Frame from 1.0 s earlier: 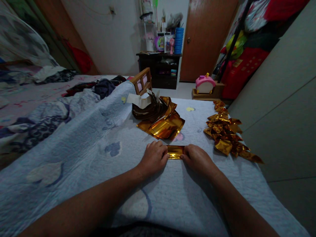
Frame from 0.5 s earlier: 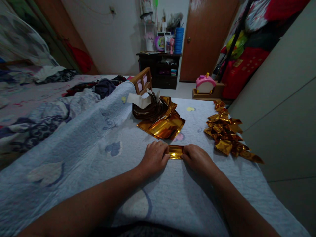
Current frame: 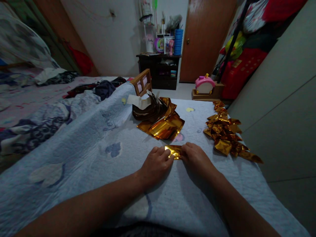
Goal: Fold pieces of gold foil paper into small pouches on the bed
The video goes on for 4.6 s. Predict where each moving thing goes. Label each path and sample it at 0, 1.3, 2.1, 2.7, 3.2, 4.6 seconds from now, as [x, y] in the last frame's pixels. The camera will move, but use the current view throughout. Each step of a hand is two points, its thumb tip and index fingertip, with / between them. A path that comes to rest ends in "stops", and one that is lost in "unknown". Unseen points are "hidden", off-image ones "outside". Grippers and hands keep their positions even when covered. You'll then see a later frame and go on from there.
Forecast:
left hand: [171, 160]/[172, 158] [171, 164]/[170, 164] [165, 164]/[165, 168] [166, 162]/[166, 167] [169, 159]/[167, 160] [172, 153]/[174, 149]
right hand: [181, 153]/[182, 156] [175, 153]/[175, 154] [181, 156]/[179, 140] [190, 156]/[182, 138] [180, 155]/[179, 150] [177, 154]/[176, 149]

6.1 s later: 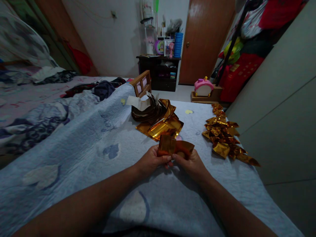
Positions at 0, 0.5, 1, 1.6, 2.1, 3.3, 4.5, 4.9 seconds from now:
small gold foil sheet with white backing: [174, 147] [172, 144] [173, 158] [171, 156] [171, 149] [169, 145] [170, 146] [172, 148]
left hand: [175, 158]/[173, 156] [165, 153]/[161, 139] [165, 156]/[172, 150] [167, 152]/[167, 147] [170, 159]/[169, 152] [167, 154]/[169, 154] [170, 153]/[168, 151] [171, 154]/[166, 149]
right hand: [171, 155]/[171, 156] [183, 149]/[180, 150] [179, 156]/[174, 155] [176, 156]/[173, 140] [178, 156]/[173, 153] [179, 153]/[177, 154] [176, 153]/[178, 143] [175, 153]/[172, 154]

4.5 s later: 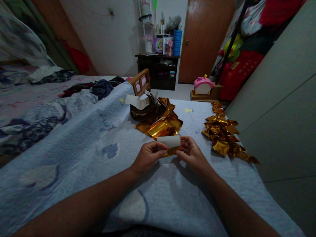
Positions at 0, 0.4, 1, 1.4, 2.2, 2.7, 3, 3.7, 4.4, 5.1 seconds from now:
left hand: [169, 152]/[167, 150] [170, 153]/[166, 147] [171, 155]/[162, 143] [172, 162]/[169, 146] [172, 155]/[172, 153] [171, 152]/[172, 150] [171, 153]/[173, 150] [171, 155]/[173, 148] [170, 151]/[170, 148] [167, 149]/[167, 148]
right hand: [175, 152]/[178, 142] [174, 152]/[171, 153] [177, 153]/[174, 153] [179, 148]/[177, 148] [177, 149]/[173, 146] [176, 151]/[175, 152] [177, 151]/[179, 155] [179, 150]/[178, 154] [176, 148]/[176, 152] [172, 154]/[167, 150]

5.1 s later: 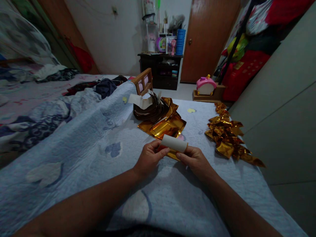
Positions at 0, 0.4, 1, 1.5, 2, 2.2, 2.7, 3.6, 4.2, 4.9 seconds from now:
small gold foil sheet with white backing: [174, 147] [173, 147] [173, 147] [173, 149] [173, 152] [174, 154] [175, 155] [174, 156] [175, 159] [175, 157]
left hand: [171, 149]/[171, 148] [170, 149]/[168, 147] [171, 150]/[171, 147] [170, 154]/[167, 138] [167, 155]/[171, 153] [168, 156]/[171, 157] [170, 157]/[172, 160] [171, 163]/[170, 163] [169, 163]/[168, 161] [171, 171]/[168, 161]
right hand: [176, 155]/[171, 151] [175, 154]/[170, 152] [179, 151]/[175, 152] [182, 151]/[181, 158] [182, 153]/[182, 158] [183, 155]/[183, 159] [184, 155]/[183, 153] [173, 157]/[178, 157] [178, 160]/[183, 153] [187, 162]/[184, 156]

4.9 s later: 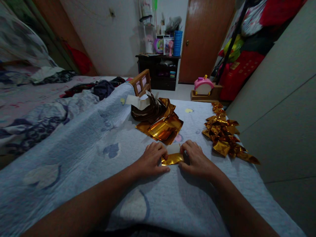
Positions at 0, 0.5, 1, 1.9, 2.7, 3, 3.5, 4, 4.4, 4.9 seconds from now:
small gold foil sheet with white backing: [173, 156] [171, 156] [171, 152] [173, 148] [174, 145] [174, 146] [173, 145] [170, 151] [170, 153] [171, 155]
left hand: [168, 170]/[165, 160] [168, 164]/[167, 158] [166, 153]/[168, 153] [166, 153]/[168, 145] [160, 147]/[165, 139] [161, 146]/[166, 137] [167, 145]/[167, 141] [168, 147]/[170, 144] [166, 152]/[170, 142] [167, 152]/[171, 145]
right hand: [184, 161]/[181, 155] [179, 157]/[175, 160] [180, 154]/[178, 155] [184, 149]/[179, 151] [184, 147]/[180, 150] [184, 147]/[179, 149] [184, 147]/[179, 149] [176, 153]/[173, 157] [181, 152]/[173, 148] [184, 156]/[174, 152]

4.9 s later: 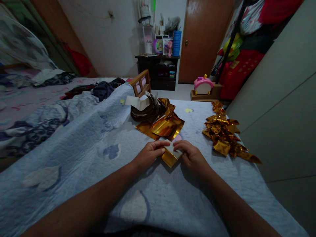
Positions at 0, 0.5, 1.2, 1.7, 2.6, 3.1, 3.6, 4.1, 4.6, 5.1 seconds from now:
left hand: [167, 152]/[171, 145] [167, 154]/[175, 151] [164, 151]/[169, 141] [163, 154]/[168, 145] [168, 162]/[166, 164] [167, 160]/[164, 164] stops
right hand: [185, 157]/[174, 152] [177, 155]/[175, 150] [170, 165]/[166, 157] [170, 164]/[166, 167] [173, 159]/[173, 164] [174, 159]/[175, 163] [172, 158]/[174, 162] [173, 158]/[175, 161] [173, 157]/[175, 161] [170, 158]/[174, 158]

